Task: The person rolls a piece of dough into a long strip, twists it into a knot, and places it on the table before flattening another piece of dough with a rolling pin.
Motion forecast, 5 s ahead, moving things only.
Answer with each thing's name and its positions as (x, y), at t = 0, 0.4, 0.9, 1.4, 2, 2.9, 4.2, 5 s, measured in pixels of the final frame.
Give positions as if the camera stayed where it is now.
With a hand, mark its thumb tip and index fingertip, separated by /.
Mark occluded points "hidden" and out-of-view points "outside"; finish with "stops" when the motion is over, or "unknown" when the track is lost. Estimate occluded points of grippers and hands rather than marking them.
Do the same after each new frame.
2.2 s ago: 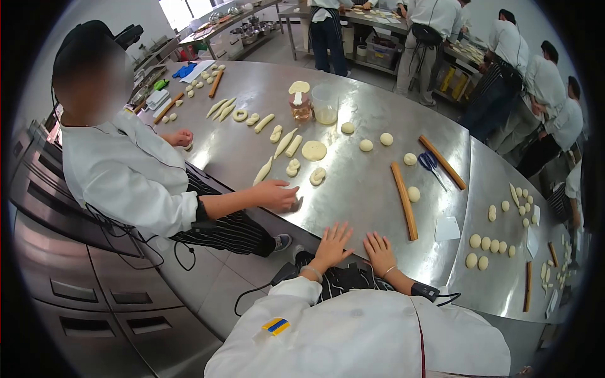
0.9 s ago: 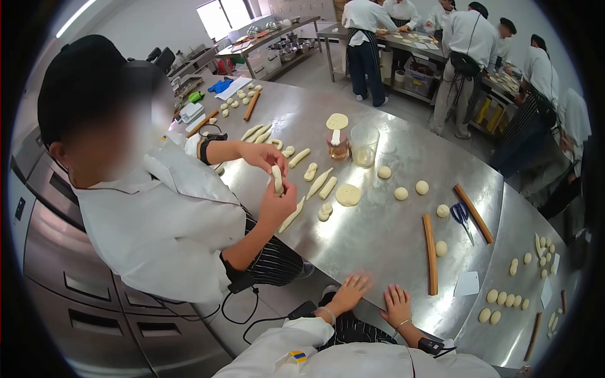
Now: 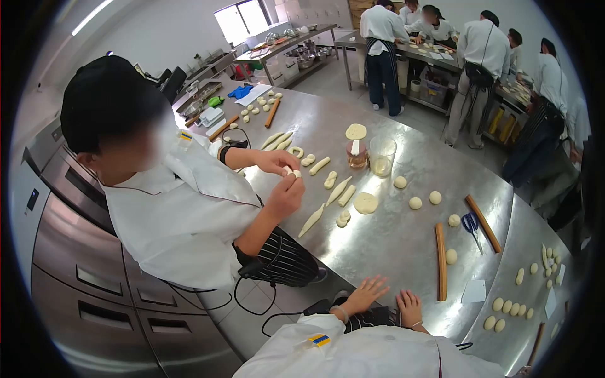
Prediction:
right hand: (398, 312)/(398, 297) (395, 316)/(398, 297) (398, 314)/(398, 297) (399, 315)/(398, 297) (398, 314)/(398, 296) (398, 316)/(397, 296) (402, 302)/(402, 290) (406, 293)/(405, 286)

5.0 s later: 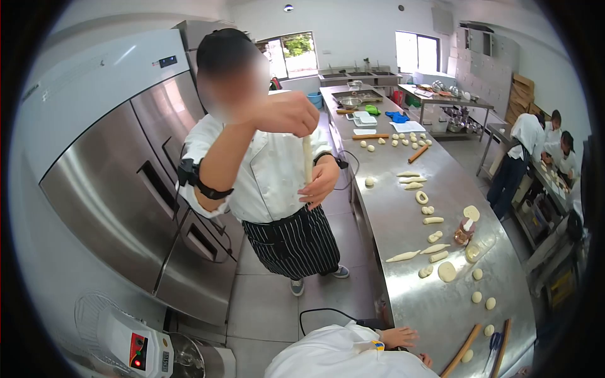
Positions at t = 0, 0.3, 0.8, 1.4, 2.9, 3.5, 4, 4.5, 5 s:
left hand: (396, 349)/(412, 347) (391, 347)/(413, 345) (391, 345)/(414, 344) (384, 344)/(401, 341) (351, 348)/(366, 347) stops
right hand: (413, 364)/(417, 357) (406, 368)/(414, 358) (404, 367)/(414, 358) (400, 364)/(414, 357) (394, 367)/(412, 356) (393, 367)/(412, 356) unknown

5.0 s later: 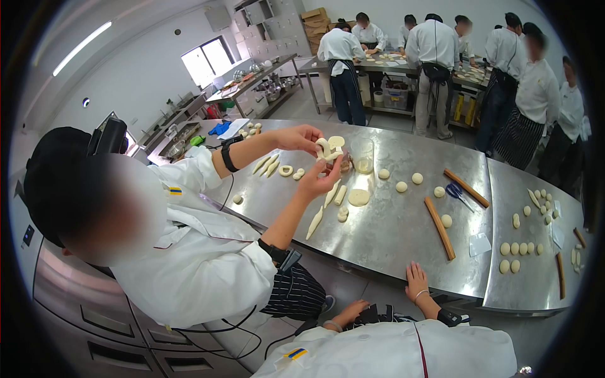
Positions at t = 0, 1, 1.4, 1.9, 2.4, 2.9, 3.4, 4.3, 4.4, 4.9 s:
left hand: (362, 315)/(370, 303) (377, 284)/(379, 272) stops

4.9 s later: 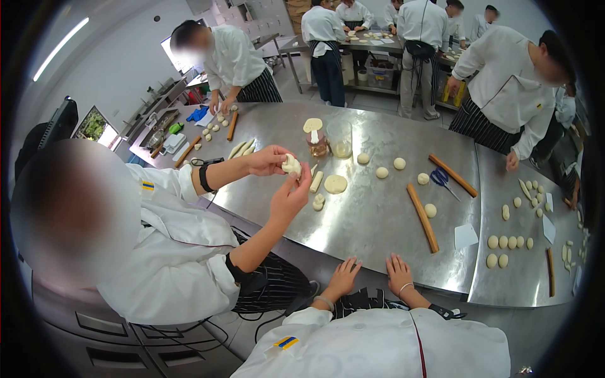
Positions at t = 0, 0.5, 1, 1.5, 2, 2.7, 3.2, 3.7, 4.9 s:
knotted piece of dough: (291, 165) (291, 165) (290, 149) (381, 199) (389, 233) hidden hidden hidden hidden
left hand: (351, 279)/(360, 262) (358, 271)/(358, 259) (340, 254)/(342, 247) (356, 250)/(360, 243) (353, 240)/(349, 226) (343, 239)/(341, 227) stops
right hand: (391, 280)/(388, 259) (384, 247)/(383, 239) (297, 175)/(305, 170) (385, 221)/(388, 214) (372, 250)/(374, 236) (360, 220)/(364, 224) (361, 246)/(364, 247) (381, 237)/(386, 236) (380, 234)/(383, 234)

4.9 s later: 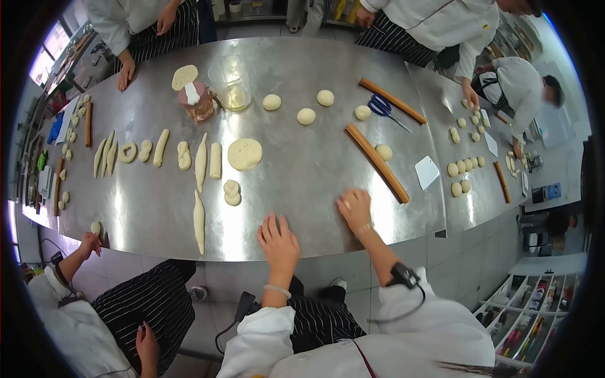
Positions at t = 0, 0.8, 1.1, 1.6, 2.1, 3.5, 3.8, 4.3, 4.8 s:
smooth piece of dough: (306, 116) (306, 116) (306, 116) (299, 116) (292, 151) hidden hidden hidden hidden
wooden rolling pin: (378, 163) (378, 163) (378, 163) (378, 163) (378, 163) (383, 183) (371, 196) (377, 209) (373, 214)
left hand: (288, 233)/(281, 218) (291, 234)/(284, 217) (292, 234)/(285, 218) (289, 233)/(282, 219) (290, 234)/(283, 219) (337, 226)/(336, 219) (335, 235)/(338, 219) (343, 228)/(339, 225) (342, 237)/(343, 221)
right hand: (334, 204)/(338, 203) (331, 188)/(338, 191) (334, 129)/(343, 120) (301, 123)/(296, 112) (291, 160)/(286, 147) (383, 208)/(376, 207) (371, 229)/(374, 219) (382, 244)/(384, 230) (379, 248)/(380, 230)

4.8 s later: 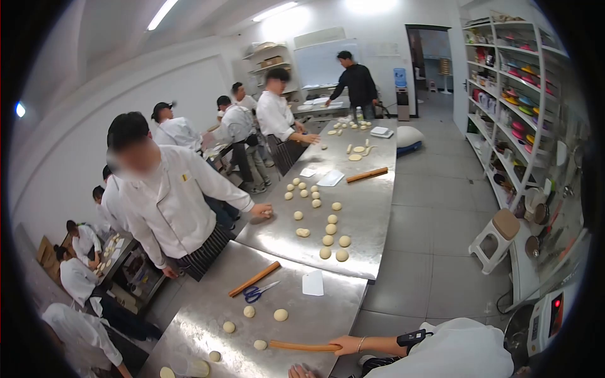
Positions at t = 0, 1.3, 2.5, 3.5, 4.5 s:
wooden rolling pin: (310, 348) (299, 377) (296, 374) (295, 375) (269, 363)
left hand: (313, 372)/(303, 366) outside outside outside (260, 364)/(240, 359)
right hand: (334, 355)/(326, 346) (315, 363)/(311, 354) (315, 363)/(302, 350) (315, 368)/(301, 351) (268, 343)/(256, 328)

